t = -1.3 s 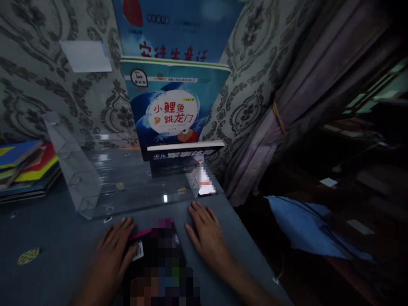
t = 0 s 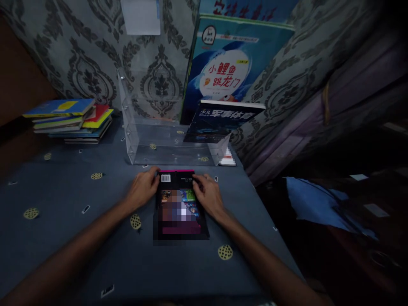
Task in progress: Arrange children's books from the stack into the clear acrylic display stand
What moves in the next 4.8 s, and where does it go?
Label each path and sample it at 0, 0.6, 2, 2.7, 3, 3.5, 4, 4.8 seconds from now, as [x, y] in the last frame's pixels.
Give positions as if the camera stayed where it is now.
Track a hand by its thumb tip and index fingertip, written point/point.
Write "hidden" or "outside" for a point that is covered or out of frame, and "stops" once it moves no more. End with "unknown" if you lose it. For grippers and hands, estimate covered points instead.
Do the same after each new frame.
left hand: [157, 176]/[161, 173] [160, 182]/[165, 178] [181, 179]/[190, 175] [184, 187]/[200, 188] [185, 188]/[198, 191] [188, 190]/[201, 192] [189, 197]/[201, 196] [193, 207]/[202, 203]
right hand: [194, 181]/[190, 176] [161, 190]/[162, 175] [200, 166]/[192, 161] [197, 171]/[189, 169] [196, 173]/[189, 170] [198, 179]/[189, 174] [203, 188]/[193, 180] [201, 193]/[193, 182]

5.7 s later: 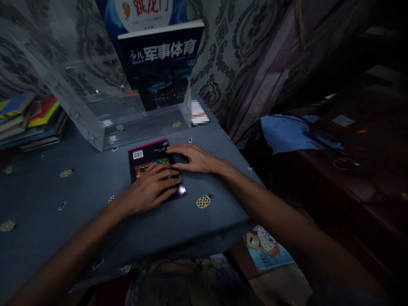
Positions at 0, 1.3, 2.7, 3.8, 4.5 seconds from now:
black and magenta children's book: [155, 172] [155, 172] [155, 172] [167, 194] [144, 204]
left hand: [176, 189]/[183, 181] [165, 220]/[174, 203] [136, 229]/[146, 216] [166, 247]/[153, 213] [120, 226]/[109, 216]
right hand: [173, 166]/[163, 153] [181, 210]/[166, 196] [131, 196]/[119, 176] [177, 181]/[173, 161] [187, 212]/[171, 204]

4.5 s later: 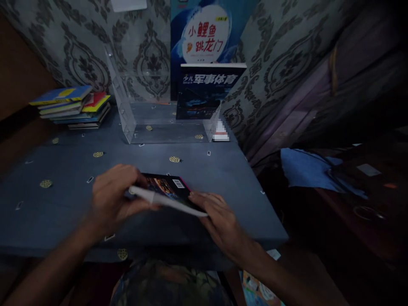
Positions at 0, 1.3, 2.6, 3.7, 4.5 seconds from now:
black and magenta children's book: [167, 192] [172, 177] [172, 177] [153, 186] [152, 185]
left hand: [162, 196]/[147, 190] [159, 160]/[162, 157] [175, 162]/[183, 160] [178, 174]/[177, 168] [176, 169]/[172, 173]
right hand: [200, 211]/[187, 200] [170, 173]/[161, 165] [193, 146]/[187, 141] [187, 151]/[178, 149] [192, 146]/[184, 145]

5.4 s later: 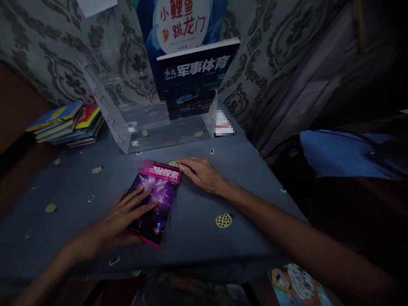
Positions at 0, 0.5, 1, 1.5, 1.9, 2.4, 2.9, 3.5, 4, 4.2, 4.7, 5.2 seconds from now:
black and magenta children's book: [152, 199] [162, 179] stops
left hand: [143, 236]/[156, 202] [168, 210]/[172, 187] [169, 205]/[175, 196] [172, 209]/[174, 196] [178, 184]/[185, 173] [181, 166]/[184, 154] [162, 165]/[164, 154] [150, 160]/[156, 152] [150, 162]/[154, 159] [152, 161]/[156, 159] [171, 158]/[181, 154] [170, 157]/[184, 153]
right hand: [179, 167]/[171, 163] [177, 156]/[174, 154] [179, 185]/[173, 171] [178, 206]/[173, 173] [179, 208]/[175, 161] [178, 209]/[175, 164] [172, 196]/[171, 160] [167, 176]/[170, 154] [170, 171]/[172, 151] [174, 159]/[173, 147] [178, 149]/[176, 142] [180, 152]/[177, 144]

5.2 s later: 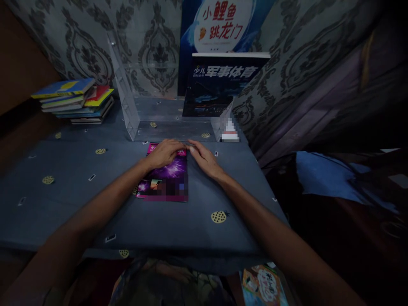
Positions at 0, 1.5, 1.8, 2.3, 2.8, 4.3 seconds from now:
left hand: [177, 151]/[190, 150] [173, 175]/[188, 175] [173, 186]/[189, 187] [172, 203]/[189, 202] [178, 215]/[187, 201] [129, 210]/[145, 195]
right hand: [189, 147]/[185, 140] [189, 148]/[183, 147] [189, 149]/[183, 147] [187, 154]/[182, 149] [184, 192]/[175, 180] [151, 158]/[147, 150]

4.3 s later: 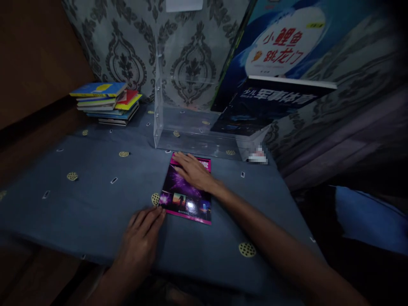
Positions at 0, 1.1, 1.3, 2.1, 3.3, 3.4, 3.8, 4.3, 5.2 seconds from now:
black and magenta children's book: [188, 186] [189, 185] [196, 181] [241, 156] [224, 160] [227, 160] [229, 158] [259, 155] [280, 97]
left hand: [151, 225]/[170, 212] [182, 170]/[179, 165] [189, 168]/[186, 164] [211, 156]/[214, 145] [201, 165]/[201, 159] unknown
right hand: [175, 169]/[170, 159] [193, 193]/[198, 173] [206, 186]/[210, 166] [259, 166]/[251, 156] [249, 175]/[241, 165] [251, 174]/[242, 164] [252, 172]/[245, 162] [284, 162]/[277, 150] [303, 101]/[295, 98]

